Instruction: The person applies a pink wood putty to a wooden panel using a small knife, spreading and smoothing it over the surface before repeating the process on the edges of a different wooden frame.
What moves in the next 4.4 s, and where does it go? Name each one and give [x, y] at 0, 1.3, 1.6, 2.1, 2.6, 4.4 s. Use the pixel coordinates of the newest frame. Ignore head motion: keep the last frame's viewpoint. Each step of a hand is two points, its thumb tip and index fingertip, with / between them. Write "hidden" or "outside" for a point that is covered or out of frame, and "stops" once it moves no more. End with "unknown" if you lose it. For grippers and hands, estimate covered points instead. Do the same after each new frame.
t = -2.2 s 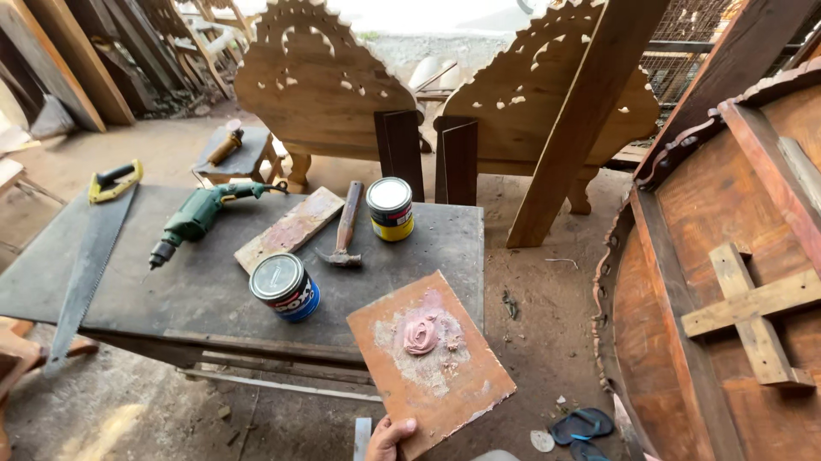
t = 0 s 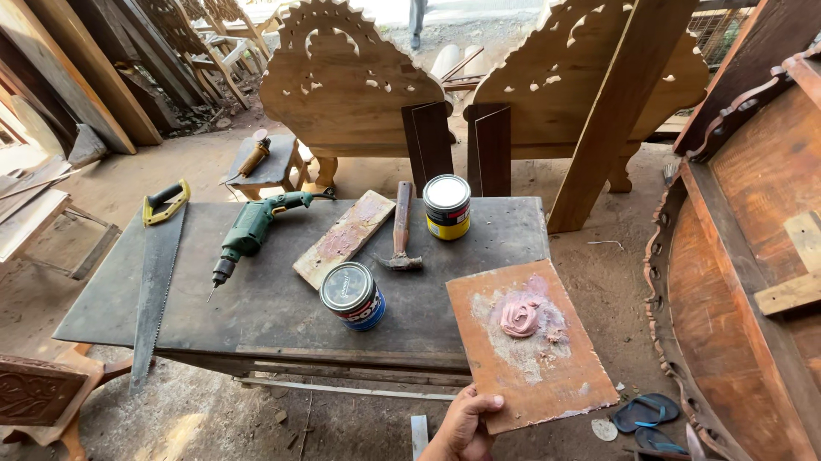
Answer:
square wooden board with pink putty: [530, 343] [500, 360] [499, 359] [497, 360] [501, 360] hidden
small dark-handled knife: hidden [630, 397] [625, 398] [628, 403] [633, 404] outside
left hand: [498, 399]/[506, 380] [486, 420]/[483, 398] stops
right hand: [672, 440]/[669, 430] [648, 412]/[646, 404] [642, 415]/[640, 405] [643, 420]/[639, 406] [647, 414]/[644, 405] outside

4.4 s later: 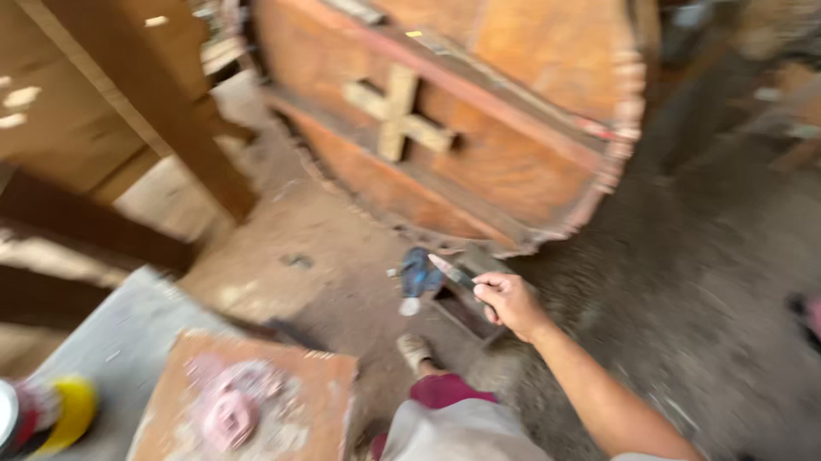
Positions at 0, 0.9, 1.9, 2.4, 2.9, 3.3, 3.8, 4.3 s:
small dark-handled knife: [462, 279] [279, 382] [240, 441] [240, 442] [222, 428] [203, 446] [256, 459] [214, 443]
right hand: [478, 291]/[471, 288] [300, 368]/[283, 370] [256, 432]/[246, 434] [255, 428]/[242, 432] [243, 408]/[223, 425] [228, 442]/[224, 441] [266, 445]/[250, 450] [233, 438]/[233, 438]

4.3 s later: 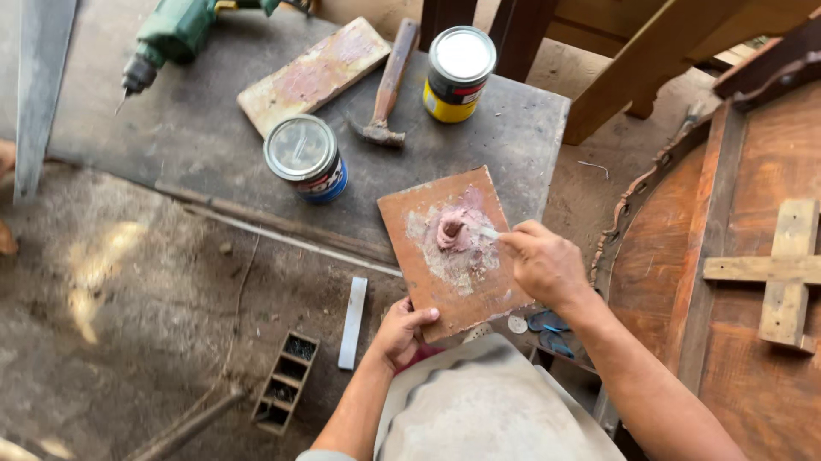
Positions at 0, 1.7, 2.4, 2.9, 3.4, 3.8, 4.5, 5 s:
square wooden board with pink putty: [457, 252] hidden hidden [482, 246] [466, 273] [443, 259] stops
small dark-handled knife: [495, 236] hidden hidden hidden [525, 259] [485, 232] [475, 266] [477, 234]

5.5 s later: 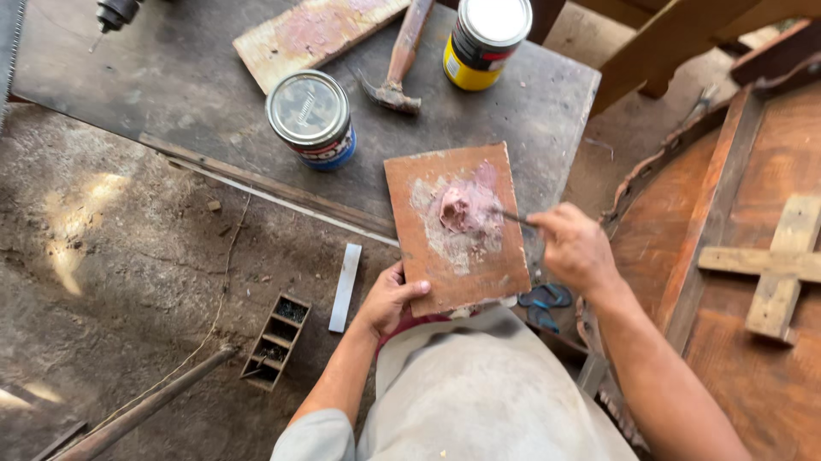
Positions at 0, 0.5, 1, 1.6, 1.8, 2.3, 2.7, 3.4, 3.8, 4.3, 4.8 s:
square wooden board with pink putty: [457, 228] [460, 223] [450, 222] [455, 221] [463, 224] [486, 225] [552, 206] [556, 204] [547, 208] [563, 193] [546, 201]
small dark-handled knife: [520, 220] [513, 208] [509, 227] [500, 223] [516, 226] [640, 302] [618, 314] [618, 305] [616, 261] [644, 305] [627, 297]
left hand: [428, 284]/[430, 259] [429, 281]/[431, 257] [423, 282]/[426, 259] [429, 284]/[432, 263] [431, 285]/[437, 270] [454, 288]/[461, 268] [526, 258]/[525, 247] [533, 259]/[533, 248] [532, 263]/[529, 248] [538, 249]/[538, 239] [526, 258]/[523, 246]
right hand: [549, 236]/[525, 226] [532, 224]/[529, 212] [531, 237]/[525, 223] [525, 240]/[511, 225] [530, 251]/[526, 224] [633, 316]/[641, 301] [610, 336]/[626, 313] [614, 324]/[630, 299] [619, 293]/[620, 272] [627, 328]/[655, 307] [620, 317]/[637, 292]

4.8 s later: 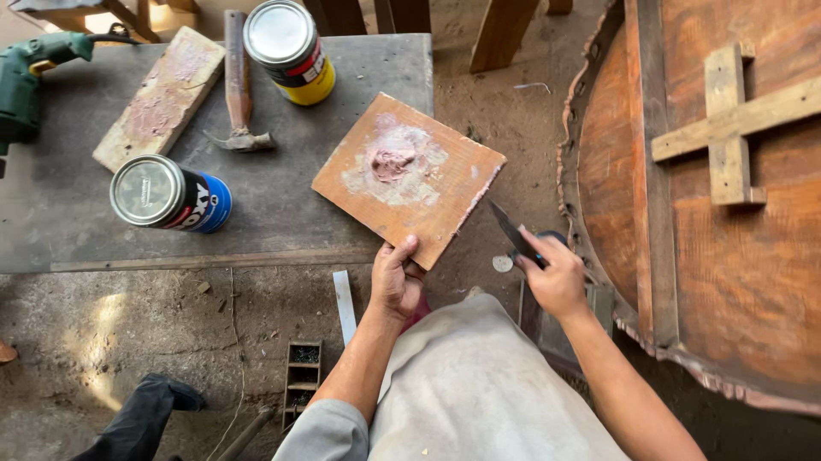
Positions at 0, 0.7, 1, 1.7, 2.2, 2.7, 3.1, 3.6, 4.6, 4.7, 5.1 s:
square wooden board with pink putty: [408, 179] [404, 179] [404, 179] [406, 187] [405, 193] [407, 200] [403, 230] [405, 235] [303, 345] [281, 356] [233, 358]
small dark-handled knife: [516, 237] [525, 237] [462, 233] [517, 209] [496, 258] [492, 265] [455, 225] [446, 238] [491, 272] stops
left hand: [411, 239]/[410, 228] [411, 242]/[409, 229] [406, 243]/[406, 229] [415, 254]/[414, 239] [409, 258]/[409, 244] [400, 265]/[403, 249] [411, 298]/[409, 281] [412, 299]/[407, 274] [344, 407]/[333, 379] [326, 415]/[314, 389] [277, 417]/[270, 393]
right hand: [518, 258]/[521, 229] [540, 266]/[530, 242] [477, 250]/[471, 239] [543, 226]/[537, 208] [519, 274]/[511, 257] [514, 282]/[504, 266] [481, 233]/[469, 220] [470, 247]/[454, 233] [512, 278]/[503, 269] [516, 277]/[511, 270] [508, 283]/[504, 276]

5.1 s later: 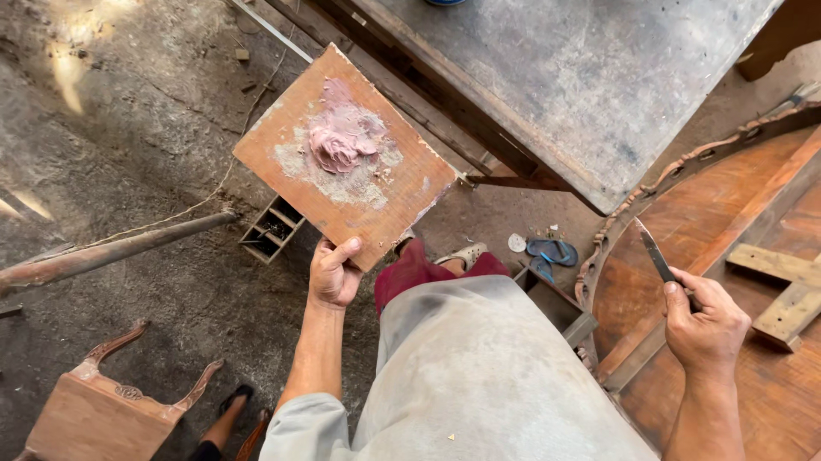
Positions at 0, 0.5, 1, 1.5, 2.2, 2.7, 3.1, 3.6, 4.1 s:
square wooden board with pink putty: [344, 156] [370, 163] [459, 178] [482, 181] [497, 153] [597, 220] [614, 228] [590, 293] [679, 258]
small dark-handled knife: [662, 264] [700, 256] [712, 276] [716, 273] [756, 183] outside outside [795, 96] [791, 41]
left hand: [355, 242]/[351, 215] [380, 259]/[374, 225] [465, 281]/[450, 242] [482, 272]/[466, 235] [519, 243]/[492, 207] [670, 289]/[606, 265] [689, 285]/[627, 264] [655, 311]/[604, 300] [733, 256]/[700, 257]
right hand: [673, 283]/[673, 274] [705, 278]/[704, 269] [719, 290]/[717, 281] [721, 287]/[720, 279] [765, 202]/[760, 193] outside outside outside/[813, 94] outside/[802, 31]

